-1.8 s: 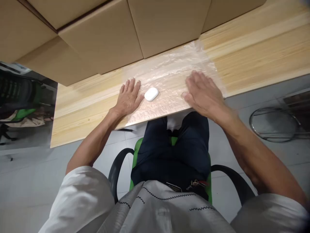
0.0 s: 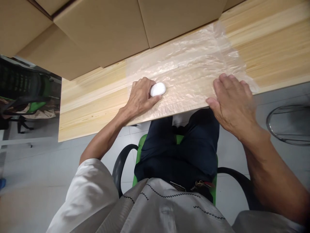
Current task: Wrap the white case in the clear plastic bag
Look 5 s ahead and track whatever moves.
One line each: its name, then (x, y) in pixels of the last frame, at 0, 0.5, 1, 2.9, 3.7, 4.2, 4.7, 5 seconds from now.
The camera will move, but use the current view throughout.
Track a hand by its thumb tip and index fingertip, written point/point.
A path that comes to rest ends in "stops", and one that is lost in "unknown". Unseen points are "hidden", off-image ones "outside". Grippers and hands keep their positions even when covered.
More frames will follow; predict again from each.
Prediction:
white earbud case: (158, 89) (162, 90) (162, 89) (159, 87) (145, 87) (141, 86) (141, 86) (146, 86)
clear plastic bag: (185, 72) (185, 72) (185, 72) (185, 72) (185, 72) (185, 72) (176, 76) (181, 75)
left hand: (163, 95)/(156, 87) (158, 93)/(167, 82) (169, 97)/(162, 74) (160, 95)/(164, 81) (145, 88)/(152, 86) (117, 65)/(122, 72) (130, 79)/(127, 70) (129, 76)/(127, 72)
right hand: (206, 100)/(209, 80) (207, 100)/(209, 81) (207, 99)/(207, 81) (135, 167)/(138, 150) (169, 110)/(162, 103) (169, 107)/(161, 101) (143, 106)/(136, 91) (150, 105)/(142, 90)

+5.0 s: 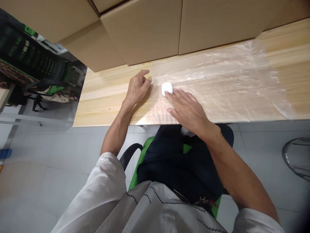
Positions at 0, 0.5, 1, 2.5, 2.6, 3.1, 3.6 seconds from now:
white earbud case: (167, 89) (180, 97) (181, 97) (183, 95) (183, 95) (185, 97) (184, 98)
clear plastic bag: (213, 85) (237, 86) (242, 86) (254, 89) (254, 89) (256, 89) (252, 87)
left hand: (153, 77)/(151, 72) (166, 91)/(167, 83) (164, 91)/(168, 88) (184, 91)/(184, 90) (185, 91)/(186, 89) (187, 89)/(189, 89) (190, 95)/(194, 84)
right hand: (169, 109)/(163, 93) (190, 114)/(183, 97) (183, 135)/(174, 125) (192, 106)/(181, 100) (193, 105)/(181, 101) (200, 96)/(196, 111) (184, 92)/(189, 97)

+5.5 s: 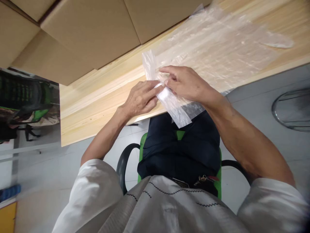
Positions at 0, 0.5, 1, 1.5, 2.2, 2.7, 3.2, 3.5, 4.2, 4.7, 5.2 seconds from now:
white earbud case: (163, 92) (162, 94) (164, 96) (160, 94) (162, 106) (170, 105) (172, 104) (171, 105) (165, 101) (167, 95) (165, 95)
clear plastic bag: (211, 58) (210, 57) (208, 59) (201, 59) (166, 75) (172, 71) (172, 70) (172, 70) (173, 68) stops
left hand: (158, 101)/(165, 87) (157, 99)/(165, 87) (161, 100)/(167, 87) (159, 101)/(165, 86) (163, 113)/(160, 103) (169, 111)/(167, 101) (172, 112)/(167, 102) (172, 113)/(168, 104) (171, 107)/(169, 102) (166, 99)/(164, 88) (150, 92)/(148, 89)
right hand: (164, 81)/(157, 73) (168, 95)/(164, 93) (166, 105)/(165, 100) (169, 95)/(161, 94) (169, 106)/(164, 108) (182, 107)/(173, 107) (192, 105)/(192, 110) (199, 108)/(198, 112) (178, 105)/(169, 104) (177, 95)/(171, 95) (174, 93)/(173, 96)

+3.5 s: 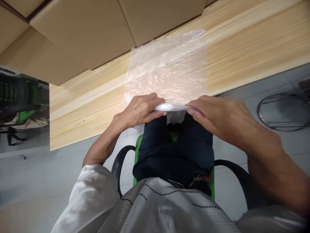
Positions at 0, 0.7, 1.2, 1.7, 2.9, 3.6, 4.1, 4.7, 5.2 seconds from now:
white earbud case: (166, 107) (160, 103) (162, 98) (161, 98) (162, 103) (161, 100) (159, 91) (157, 89) (157, 89)
clear plastic bag: (167, 73) (168, 71) (169, 70) (169, 69) (158, 75) (158, 73) (157, 70) (158, 70) (156, 71)
left hand: (167, 115)/(163, 106) (166, 109)/(164, 104) (161, 102)/(160, 90) (146, 94)/(144, 91) (161, 112)/(159, 101) (160, 107)/(156, 101) (161, 92)/(147, 100) (143, 93)/(139, 90) (132, 95)/(125, 98)
right hand: (193, 110)/(192, 114) (172, 107)/(165, 106) (171, 97)/(166, 98) (169, 95)/(168, 99) (169, 99)/(164, 99) (170, 100)/(164, 101) (178, 85)/(177, 90) (187, 75)/(180, 71) (191, 76)/(185, 69)

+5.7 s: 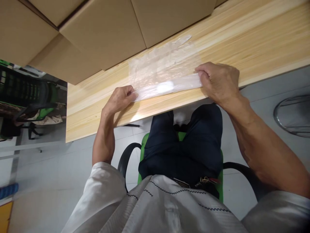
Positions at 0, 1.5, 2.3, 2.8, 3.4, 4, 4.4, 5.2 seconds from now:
clear plastic bag: (165, 71) (168, 70) (164, 70) (164, 73) (166, 79) (163, 77) (163, 75) (166, 78)
left hand: (136, 96)/(131, 99) (164, 93)/(163, 90) (150, 85)/(149, 89) (139, 89)/(143, 87) (133, 86)/(132, 80) (161, 97)/(162, 89) (161, 95)/(161, 86) (158, 78)/(157, 80)
right hand: (200, 74)/(195, 70) (167, 93)/(159, 89) (168, 74)/(172, 78) (178, 74)/(182, 75) (201, 73)/(198, 70) (172, 96)/(163, 94) (170, 93)/(163, 88) (178, 78)/(172, 79)

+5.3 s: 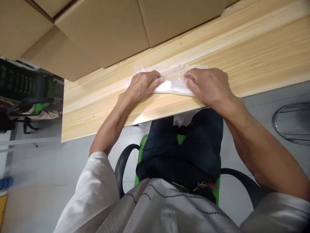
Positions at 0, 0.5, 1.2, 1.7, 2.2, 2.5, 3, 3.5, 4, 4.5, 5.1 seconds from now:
white earbud case: (166, 86) (166, 85) (163, 86) (166, 82) (168, 78) (168, 76) (168, 82) (167, 81) (166, 83) (172, 83) (177, 82)
clear plastic bag: (169, 80) (170, 80) (168, 80) (168, 81) (168, 78) (169, 77) (168, 82) (167, 81) (166, 83) (172, 83) (176, 82)
left hand: (160, 79)/(159, 80) (162, 76)/(160, 78) (159, 81)/(162, 77) (162, 85)/(160, 81) (160, 73)/(157, 76) (159, 73)/(156, 75) (155, 80)/(155, 82) (152, 75)/(151, 80) (149, 73)/(149, 81) (168, 87)/(168, 69) (175, 88)/(176, 80)
right hand: (187, 79)/(183, 81) (188, 81)/(184, 76) (166, 90)/(162, 85) (165, 84)/(165, 78) (175, 69)/(177, 70) (180, 71)/(182, 71) (181, 76)/(183, 76) (182, 76)/(183, 77) (183, 76)/(184, 76) (183, 74)/(184, 75) (186, 75)/(183, 75)

